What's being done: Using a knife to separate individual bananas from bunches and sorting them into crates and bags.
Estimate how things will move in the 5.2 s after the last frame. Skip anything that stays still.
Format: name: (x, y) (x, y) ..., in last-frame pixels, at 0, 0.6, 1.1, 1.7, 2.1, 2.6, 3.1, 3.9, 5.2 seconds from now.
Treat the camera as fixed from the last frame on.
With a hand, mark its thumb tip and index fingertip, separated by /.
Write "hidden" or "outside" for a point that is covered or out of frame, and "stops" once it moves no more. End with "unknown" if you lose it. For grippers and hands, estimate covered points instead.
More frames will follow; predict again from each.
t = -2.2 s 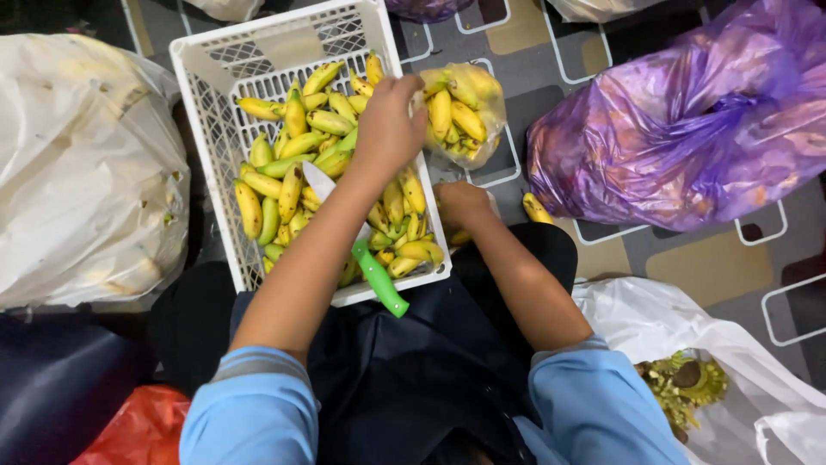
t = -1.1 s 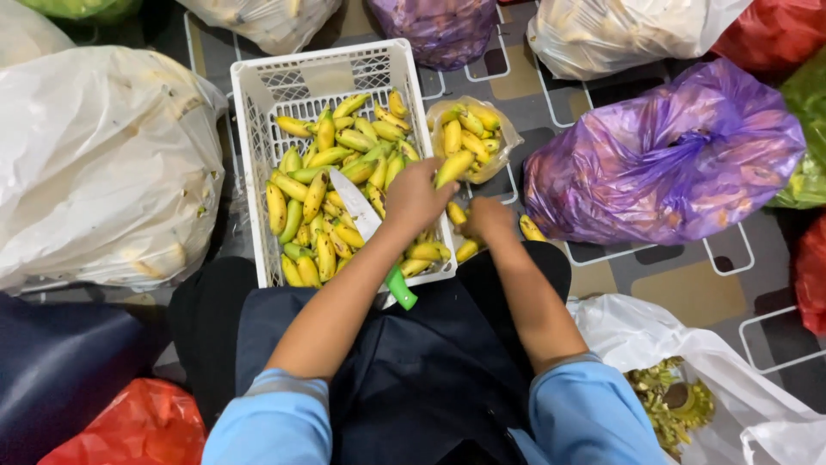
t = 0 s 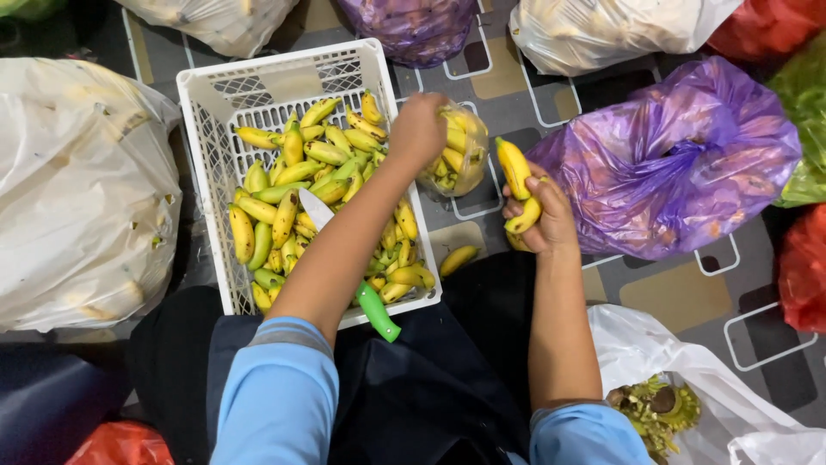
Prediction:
small clear bag of bananas: (456, 151) (441, 142) (452, 148) stops
pair of yellow bananas: (518, 185) (437, 126) hidden hidden hidden hidden hidden hidden hidden
spotted yellow banana: (516, 242) (511, 228) (508, 218) (503, 206) (544, 201) (466, 250) (298, 310) (259, 347) outside
short yellow banana: hidden hidden hidden (526, 203) (562, 244) (500, 264) (354, 329) hidden hidden
pair of yellow-green bananas: (458, 260) (458, 260) (458, 260) (477, 232) (492, 211) (426, 282) (280, 376) (236, 407) (258, 363)
left hand: (446, 125)/(451, 106) (413, 128)/(413, 139) (426, 173)/(437, 142) (482, 239)/(475, 238) (504, 212)/(498, 197) (452, 270)/(454, 254) (266, 336)/(284, 305) (201, 365)/(238, 349) (201, 349)/(239, 338)
right hand: (527, 179)/(515, 164) (438, 135)/(448, 120) (491, 219)/(505, 209) (505, 212)/(515, 197) (572, 202)/(566, 195) (489, 235)/(495, 238) (375, 309)/(344, 293) outside outside

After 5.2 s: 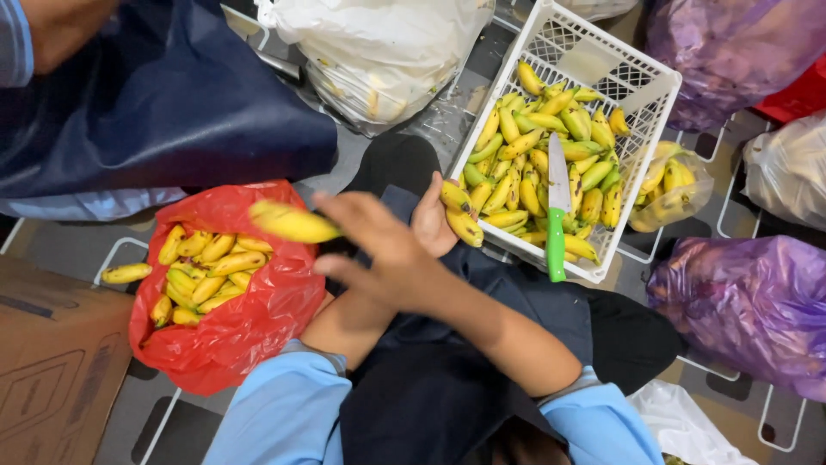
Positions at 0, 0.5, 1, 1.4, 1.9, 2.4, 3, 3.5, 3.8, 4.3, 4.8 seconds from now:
small clear bag of bananas: (671, 186) (671, 186) (671, 186) (671, 186) (658, 176) (703, 187) (700, 193) (682, 187) (654, 181) (658, 183) (651, 184)
white bag of banana stem scraps: (681, 429) (681, 429) (681, 429) (681, 429) (681, 429) (681, 429) (681, 429) (681, 429) (681, 429) (681, 429) outside
pair of yellow-green bananas: (460, 213) (470, 213) (542, 216) (659, 213) (739, 172) (796, 199) (744, 181) hidden hidden hidden hidden
left hand: (436, 173)/(458, 187) (449, 185)/(468, 185) (523, 224)/(510, 185) (632, 214)/(629, 178) (658, 174)/(654, 160) (740, 149)/(739, 152) (720, 161)/(719, 163) (710, 154)/(712, 154) (680, 145)/(684, 141) (674, 179)/(688, 142) (716, 439)/(749, 436)
right hand: (317, 262)/(329, 194) (475, 217)/(484, 193) (574, 228)/(564, 212) (675, 228)/(675, 214) (756, 186)/(759, 186) (799, 213)/(811, 215) (712, 187)/(732, 176) (683, 184)/(701, 173) (671, 179)/(681, 170) (725, 374)/(740, 365) outside

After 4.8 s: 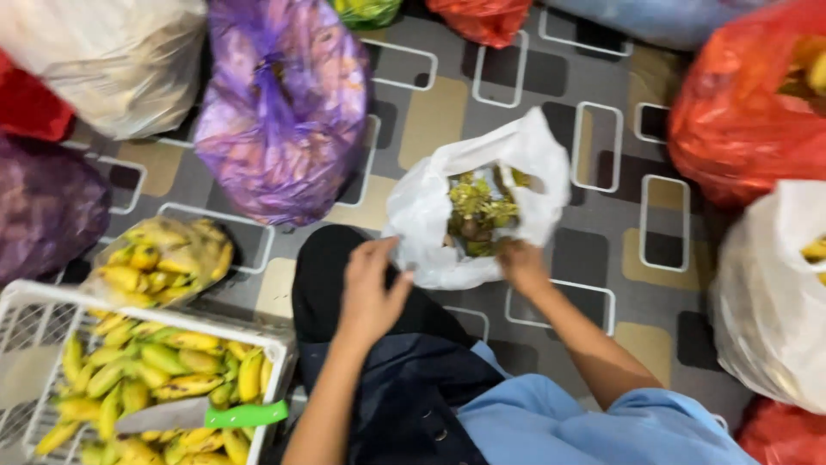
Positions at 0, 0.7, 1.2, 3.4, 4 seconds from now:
white bag of banana stem scraps: (478, 207) (498, 263) (532, 299) (474, 409) (474, 409)
white bag of banana bunches: (774, 297) (774, 297) (774, 297) hidden (447, 252)
left hand: (402, 270)/(391, 241) (464, 343)/(475, 343) (450, 306)/(453, 288) (404, 291)/(392, 285) (381, 313)/(356, 261)
right hand: (495, 258)/(506, 244) (471, 262)/(504, 204) (551, 360)/(532, 342) unknown

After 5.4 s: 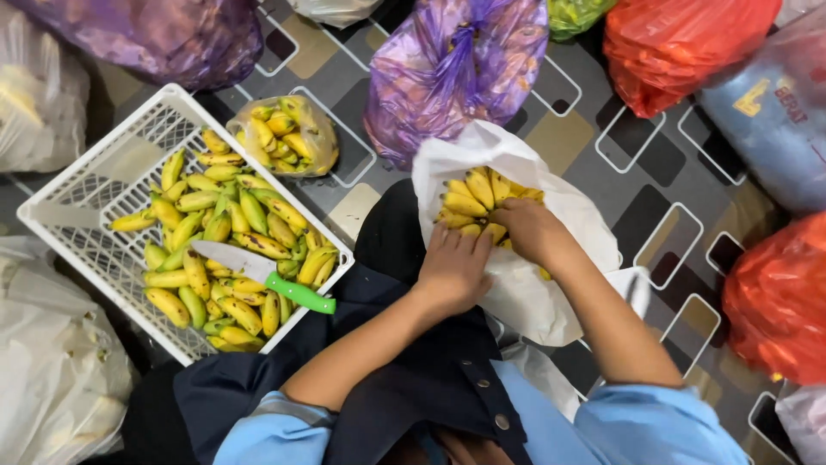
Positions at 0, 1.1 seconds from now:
white bag of banana bunches: (516, 232) (503, 249)
left hand: (490, 271)/(491, 236) (470, 286)/(459, 250)
right hand: (511, 229)/(497, 223) (505, 269)/(517, 247)

